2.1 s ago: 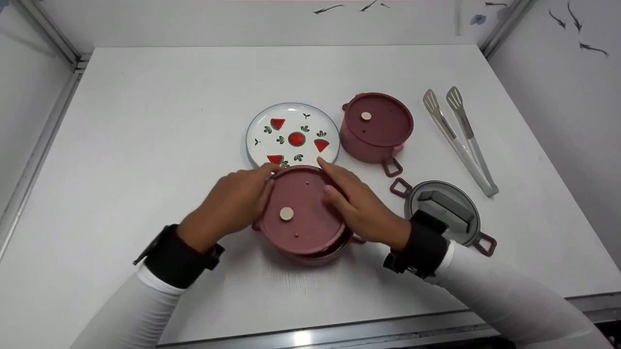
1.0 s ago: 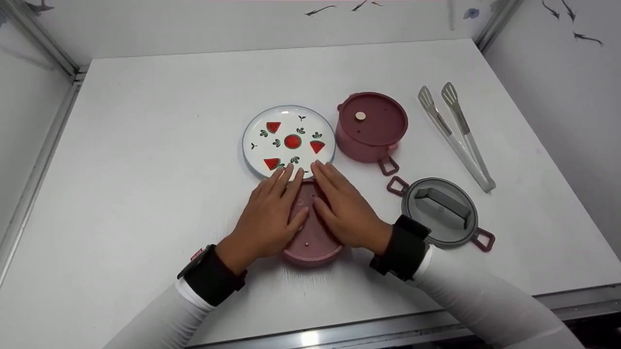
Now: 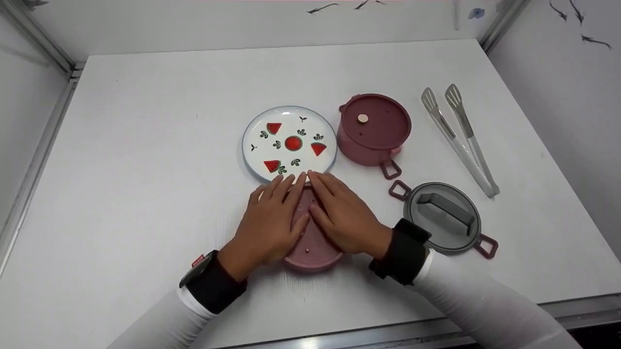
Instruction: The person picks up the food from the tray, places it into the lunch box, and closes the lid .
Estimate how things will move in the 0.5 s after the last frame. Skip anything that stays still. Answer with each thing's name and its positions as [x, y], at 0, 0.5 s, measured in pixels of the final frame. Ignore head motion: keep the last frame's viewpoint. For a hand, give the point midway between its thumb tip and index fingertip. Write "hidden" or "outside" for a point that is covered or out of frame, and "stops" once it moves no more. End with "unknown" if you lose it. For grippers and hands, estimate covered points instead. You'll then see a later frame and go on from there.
right hand: [315, 189] [325, 181]

